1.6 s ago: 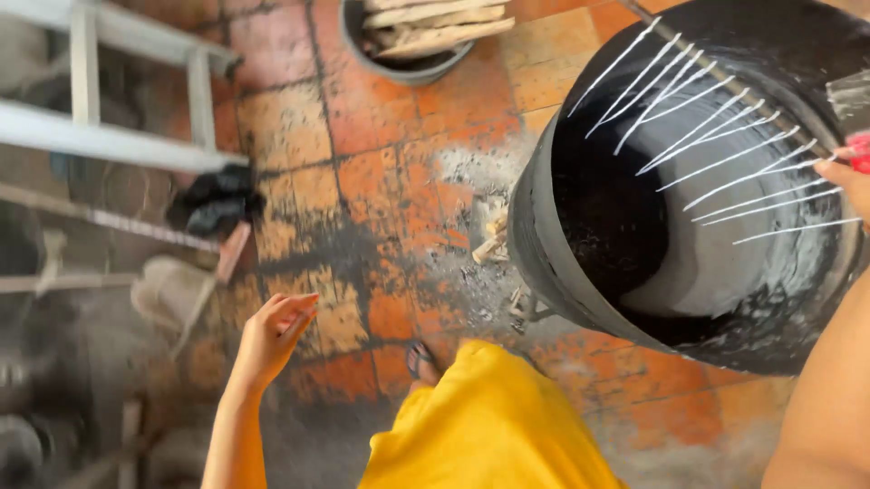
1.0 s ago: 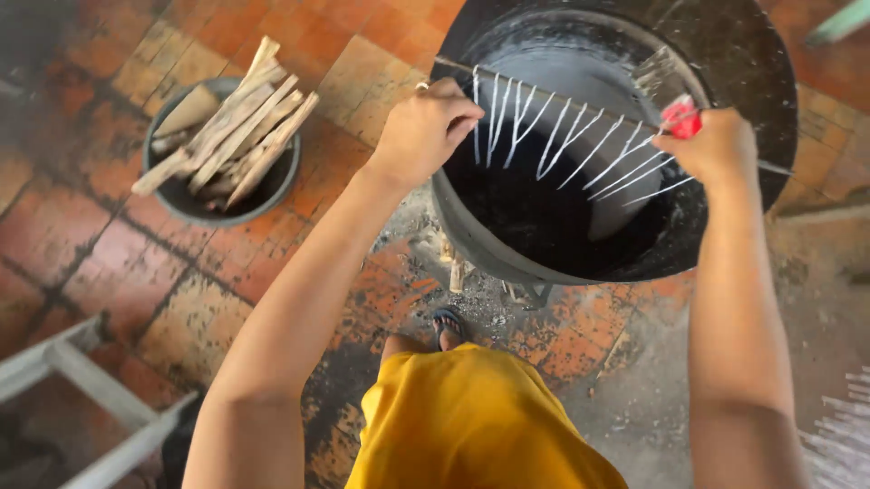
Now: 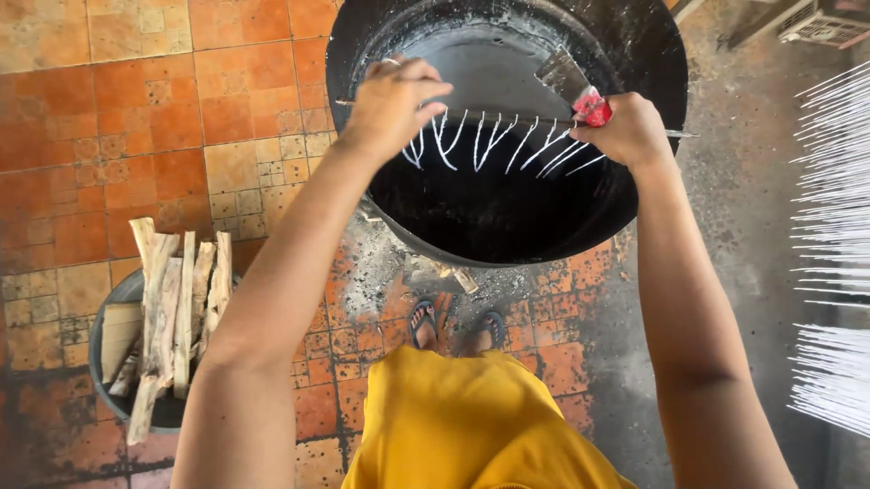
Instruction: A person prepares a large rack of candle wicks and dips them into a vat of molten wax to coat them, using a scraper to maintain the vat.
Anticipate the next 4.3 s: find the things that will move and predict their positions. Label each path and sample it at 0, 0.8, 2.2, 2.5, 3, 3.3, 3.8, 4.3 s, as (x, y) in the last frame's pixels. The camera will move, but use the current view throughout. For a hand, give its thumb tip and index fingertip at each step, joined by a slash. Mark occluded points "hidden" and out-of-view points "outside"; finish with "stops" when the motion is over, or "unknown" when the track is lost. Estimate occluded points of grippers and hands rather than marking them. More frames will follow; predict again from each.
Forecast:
rod with hanging white candle wicks: (510, 118) (496, 88) (635, 50) (674, 24) (675, 10) (649, 15) outside outside
red-handled metal scraper: (586, 99) (702, 163) (769, 13) outside outside outside (626, 20) (634, 36)
left hand: (442, 112)/(446, 89) (467, 98)/(466, 84) (623, 76)/(617, 67) (641, 62)/(638, 51) (654, 57)/(648, 49) (653, 47)/(645, 41) (690, 5)/(684, 5) outside
right hand: (574, 136)/(597, 135) (667, 160)/(678, 182) (766, 28)/(778, 33) outside outside outside (633, 23)/(638, 17) (646, 32)/(649, 33)

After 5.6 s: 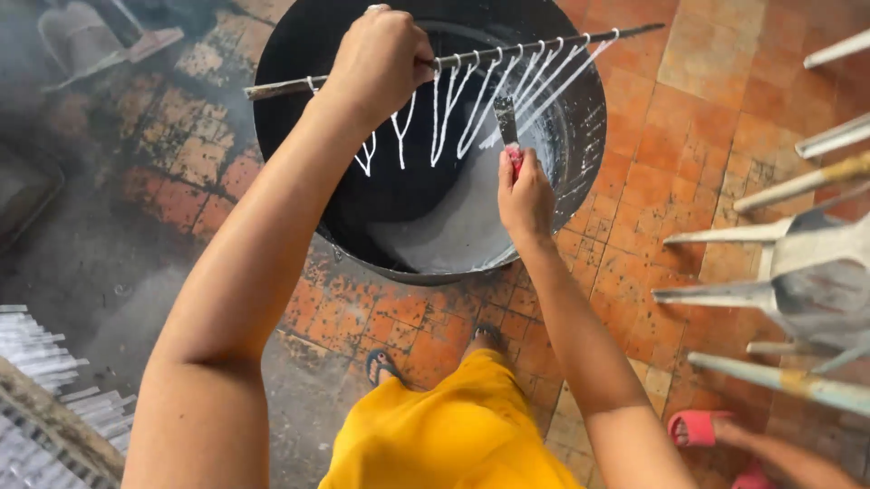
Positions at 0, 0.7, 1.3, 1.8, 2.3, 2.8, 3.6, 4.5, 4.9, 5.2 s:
rod with hanging white candle wicks: (455, 60) hidden hidden outside outside outside outside outside outside outside
red-handled metal scraper: (511, 144) (563, 215) outside outside outside outside outside outside outside outside
right hand: (505, 156)/(514, 166) (565, 245)/(597, 233) outside outside outside outside outside outside outside outside

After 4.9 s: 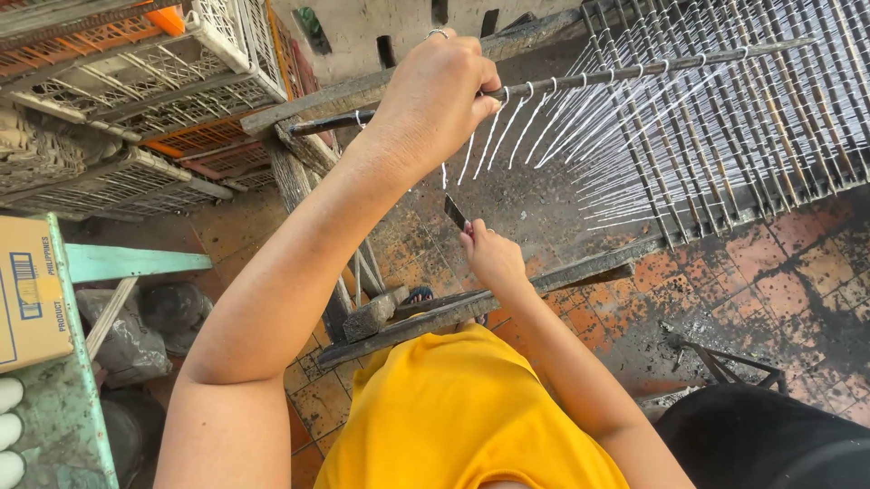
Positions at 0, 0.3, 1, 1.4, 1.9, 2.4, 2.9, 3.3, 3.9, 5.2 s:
rod with hanging white candle wicks: (551, 84) (555, 85) (568, 87) (569, 88) (559, 105) (516, 132) (557, 132) (590, 126) (606, 129) (608, 121)
red-handled metal scraper: (465, 227) (474, 181) (463, 233) (442, 193) (448, 248) (692, 266) (694, 284) (684, 275) (684, 273) (568, 196)
left hand: (496, 105)/(491, 92) (500, 103)/(495, 91) (512, 104)/(507, 95) (514, 106)/(506, 98) (509, 122)/(502, 108) (479, 132)/(480, 123) (533, 123)/(538, 119) (561, 97)/(568, 109) (584, 94)/(589, 105) (565, 216)/(562, 204)
right hand: (463, 232)/(474, 237) (469, 195)/(473, 186) (460, 237)/(472, 240) (436, 201)/(446, 203) (447, 266)/(464, 266) (653, 252)/(653, 255) (667, 269)/(670, 263) (661, 261)/(668, 256) (661, 261)/(662, 254) (596, 206)/(595, 192)

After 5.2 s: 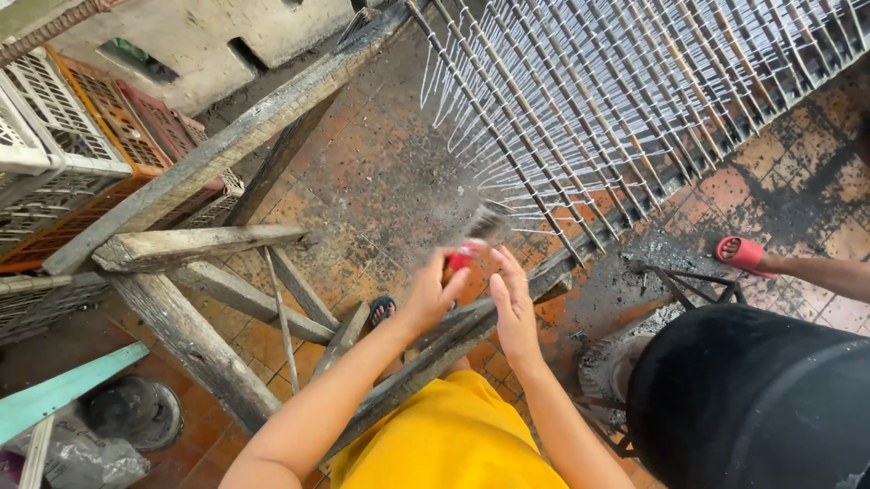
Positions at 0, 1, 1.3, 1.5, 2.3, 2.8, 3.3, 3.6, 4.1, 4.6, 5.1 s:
red-handled metal scraper: (469, 247) (435, 175) (432, 171) (414, 175) (416, 144) (419, 136) (405, 142) (414, 122) (425, 155) (395, 222) (359, 206)
left hand: (470, 277)/(466, 256) (435, 192)/(427, 174) (425, 189)/(423, 174) (417, 187)/(410, 174) (422, 158)/(411, 138) (422, 149)/(415, 134) (408, 154)/(398, 140) (417, 138)/(410, 131) (428, 166)/(419, 151) (394, 229)/(391, 226) (362, 228)/(357, 217)
right hand: (495, 276)/(492, 250) (529, 276)/(569, 249) (539, 277)/(576, 252) (558, 273)/(591, 252) (565, 262)/(596, 244) (563, 254)/(595, 234) (555, 252)/(584, 232) (555, 254)/(583, 234) (556, 249)/(582, 231) (548, 223)/(561, 201) (567, 271)/(583, 262)

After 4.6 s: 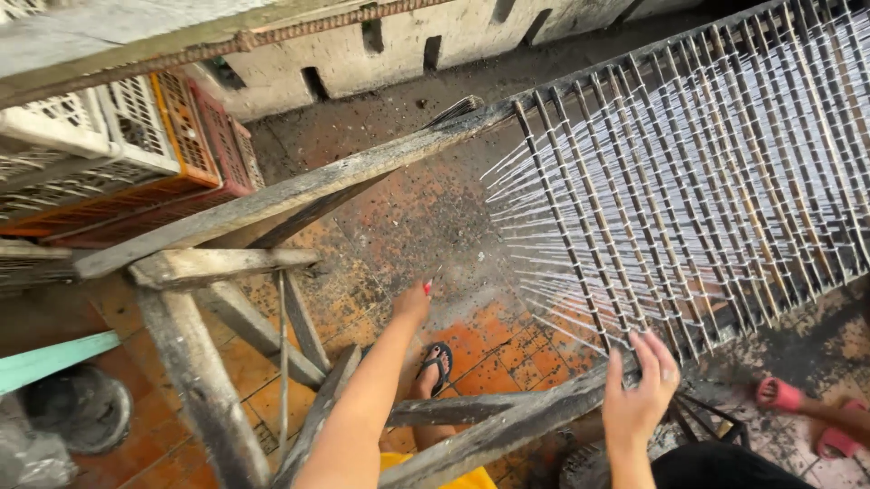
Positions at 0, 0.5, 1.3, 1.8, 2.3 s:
red-handled metal scraper: (428, 287) (418, 280) (463, 240) (445, 320) (487, 351)
left hand: (426, 294)/(423, 290) (417, 305)/(410, 289) (460, 251)/(454, 245) (442, 342)/(433, 326) (478, 389)/(469, 361)
right hand: (615, 352)/(634, 334) (617, 400)/(638, 397) (632, 403)/(633, 399) (644, 402)/(643, 402) (645, 449)/(651, 442)

